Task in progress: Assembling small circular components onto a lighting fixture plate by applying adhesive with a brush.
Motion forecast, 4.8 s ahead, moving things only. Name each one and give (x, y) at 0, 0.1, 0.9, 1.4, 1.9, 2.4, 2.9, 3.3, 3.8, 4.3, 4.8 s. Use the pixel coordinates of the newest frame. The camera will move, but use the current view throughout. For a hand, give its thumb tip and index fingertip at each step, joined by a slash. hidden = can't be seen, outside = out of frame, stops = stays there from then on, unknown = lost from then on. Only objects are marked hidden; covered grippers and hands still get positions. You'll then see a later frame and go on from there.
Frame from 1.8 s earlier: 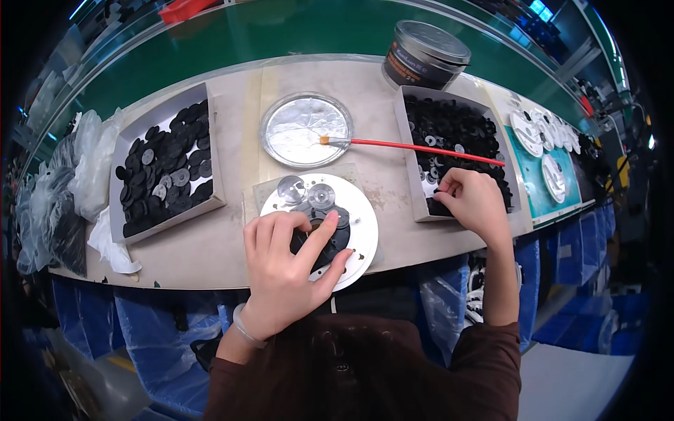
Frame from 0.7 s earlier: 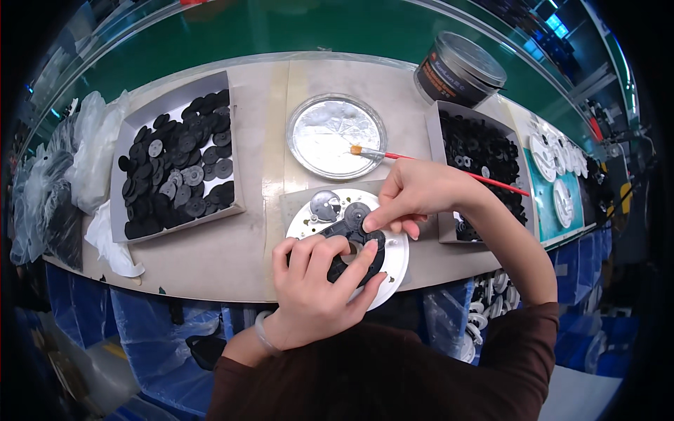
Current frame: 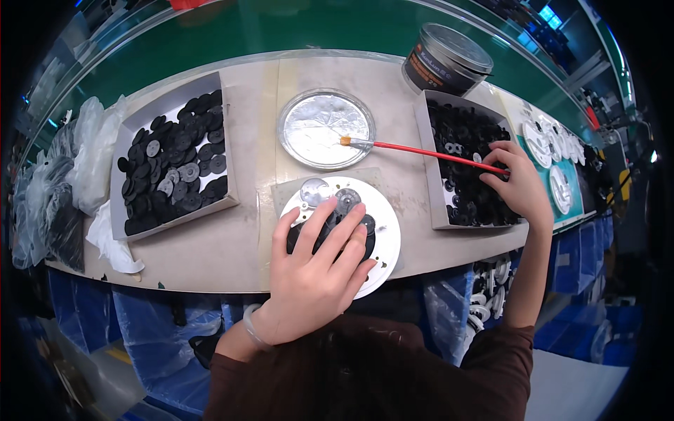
red-handled brush: (429, 153) (429, 151) (433, 87) (422, 97) (438, 109) (492, 229) (490, 221) (492, 214) (490, 208) (495, 209) (492, 196)
right hand: (489, 171)/(493, 162) (490, 173)/(494, 164) (379, 100)/(373, 100) (371, 101)/(362, 98) (460, 93)/(442, 100) (500, 234)/(488, 221) (487, 223)/(477, 215) (494, 214)/(481, 209) (492, 205)/(476, 206) (490, 204)/(483, 205) (504, 187)/(487, 191)

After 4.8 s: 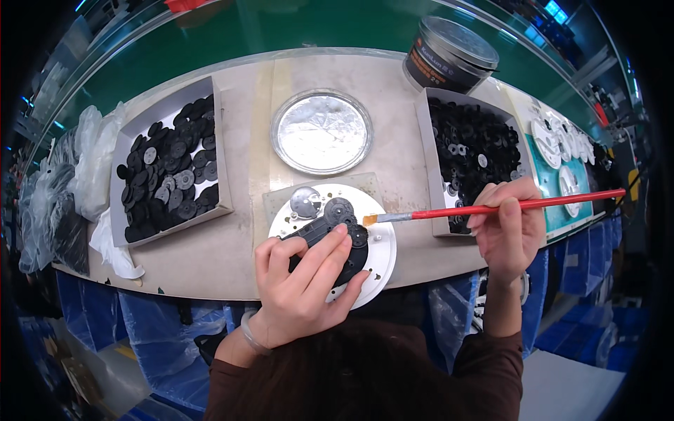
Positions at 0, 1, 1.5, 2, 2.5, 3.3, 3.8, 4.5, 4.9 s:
white round fixture plate with black gear housing: (332, 244) (339, 235) (312, 116) (250, 38) (170, 53) stops
red-handled brush: (495, 207) (427, 141) stops
white round fixture plate with black gear housing: hidden hidden hidden hidden hidden hidden hidden (535, 281) (379, 210)
left hand: (347, 272)/(344, 243) (352, 274)/(339, 254) (303, 117)/(283, 106) (251, 33)/(248, 24) (238, 41)/(239, 38) (293, 246)/(288, 256) (288, 245)/(281, 253) (286, 245)/(293, 233) (363, 251)/(353, 228)
right hand: (509, 197)/(491, 200) (522, 150)/(508, 136) (539, 200)/(539, 180) (557, 243)/(559, 229) (560, 258)/(559, 246) (455, 287)/(458, 280) (441, 264)/(442, 260) (562, 290)/(553, 276) (424, 272)/(424, 224)

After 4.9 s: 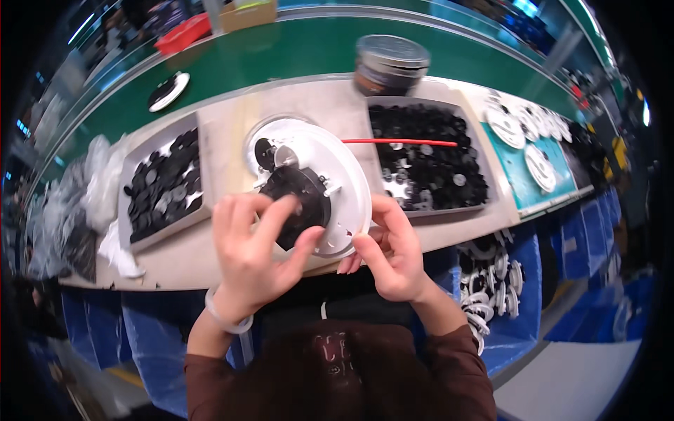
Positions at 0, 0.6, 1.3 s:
white round fixture plate with black gear housing: (310, 189) (284, 221) (294, 229)
left hand: (304, 226)/(290, 204) (296, 245)/(282, 227) (321, 247)/(298, 239)
right hand: (357, 237)/(352, 198) (340, 216)/(335, 175) (330, 192)/(317, 180)

